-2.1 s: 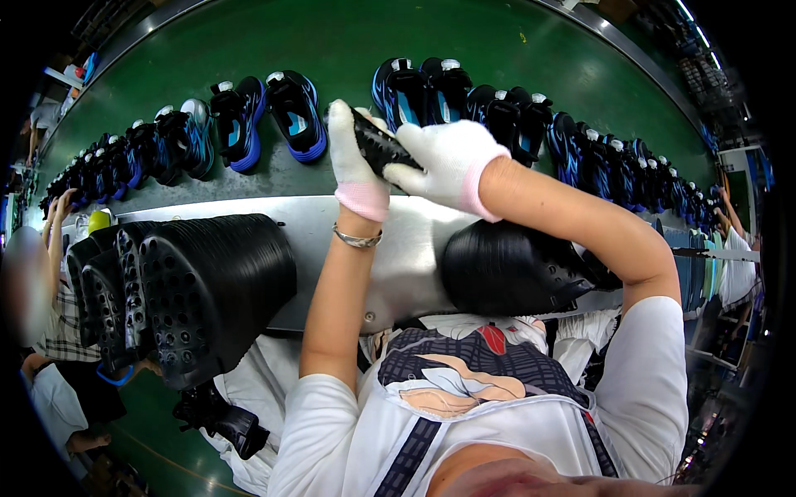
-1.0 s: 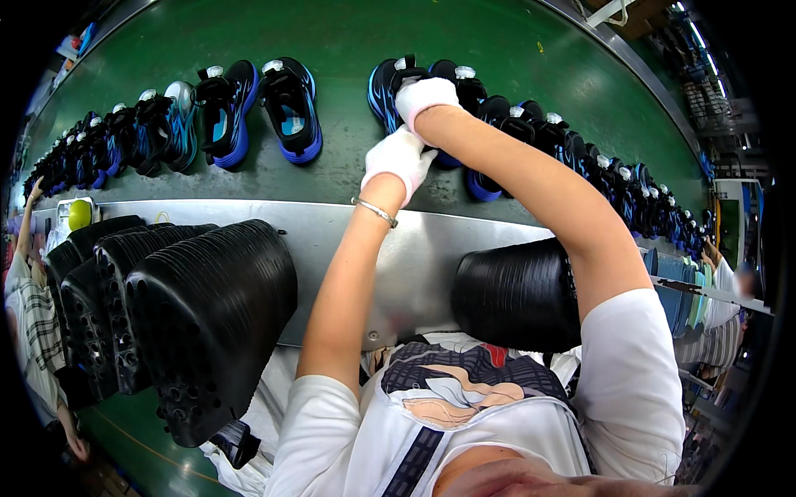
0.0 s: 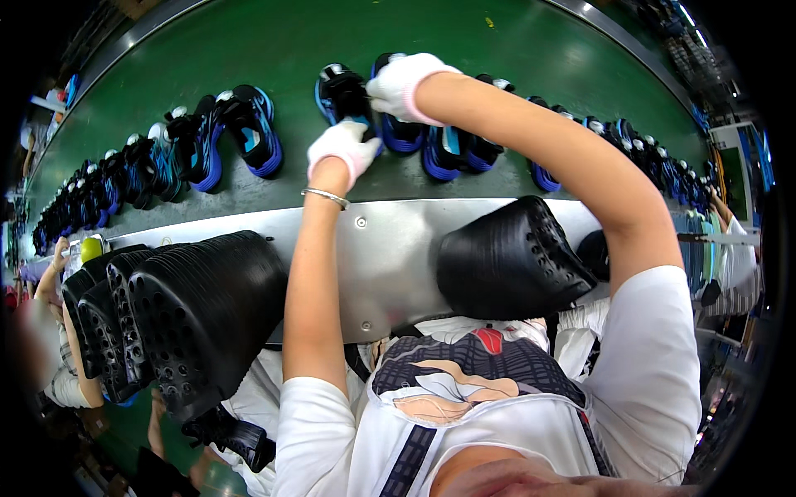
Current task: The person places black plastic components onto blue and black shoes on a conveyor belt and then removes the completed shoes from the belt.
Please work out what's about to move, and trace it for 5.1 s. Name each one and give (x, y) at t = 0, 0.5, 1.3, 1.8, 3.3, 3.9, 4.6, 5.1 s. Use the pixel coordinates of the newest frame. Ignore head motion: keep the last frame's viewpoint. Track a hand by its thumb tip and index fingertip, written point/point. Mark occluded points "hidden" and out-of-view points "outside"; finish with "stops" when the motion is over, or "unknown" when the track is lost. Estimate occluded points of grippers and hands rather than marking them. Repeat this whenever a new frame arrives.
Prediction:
black perforated plastic shoe insert: hidden hidden (650, 253) (632, 244) (408, 146) (404, 127) (380, 110) hidden
black and blue sneaker: (345, 102) (391, 108) (369, 115) (346, 112) (291, 114) stops
black and blue sneaker: (398, 122) (398, 122) (398, 122) (398, 122) (398, 122) (360, 103) stops
left hand: (378, 141)/(362, 134) (422, 137)/(404, 127) (417, 154)/(395, 148) (398, 152)/(375, 144) (399, 136)/(401, 116) (401, 155)/(390, 139) (401, 148)/(394, 140) (404, 148)/(393, 147)
right hand: (384, 109)/(394, 102) (477, 162)/(472, 148) (672, 256)/(671, 250) (634, 272)/(637, 259) (438, 175)/(465, 150) (423, 126)/(445, 120) (384, 105)/(406, 100) (365, 104)/(372, 112)

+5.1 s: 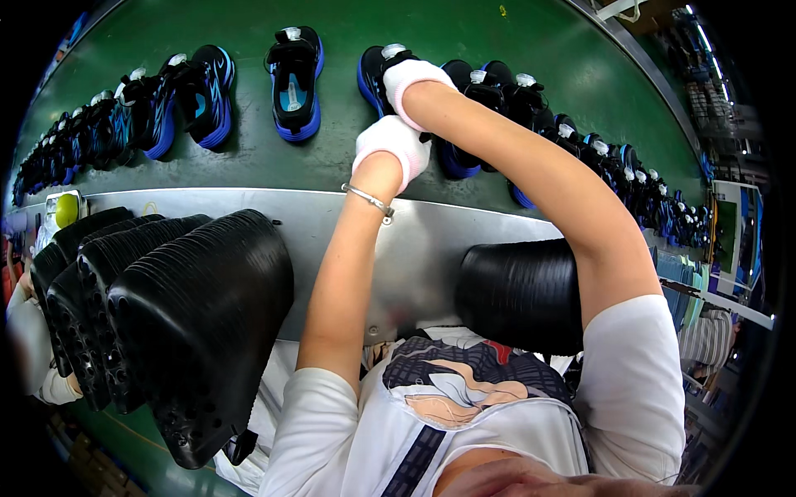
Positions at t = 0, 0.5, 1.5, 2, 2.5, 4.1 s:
black perforated plastic shoe insert: hidden hidden (620, 282) (643, 286) (568, 264) (440, 87)
black and blue sneaker: (381, 86) (367, 79) (360, 83) (333, 79) stops
black and blue sneaker: (459, 143) (459, 143) (459, 143) (459, 143) (459, 143) (413, 83)
left hand: (428, 142)/(415, 137) (424, 135)/(406, 134) (470, 150)/(458, 125) (474, 147)/(458, 111) (597, 187)/(594, 185) (448, 149)/(446, 136)
right hand: (394, 86)/(397, 95) (407, 107)/(411, 93) (611, 298)/(622, 283) (626, 300)/(641, 285) (587, 290)/(608, 228) (449, 104)/(456, 103)

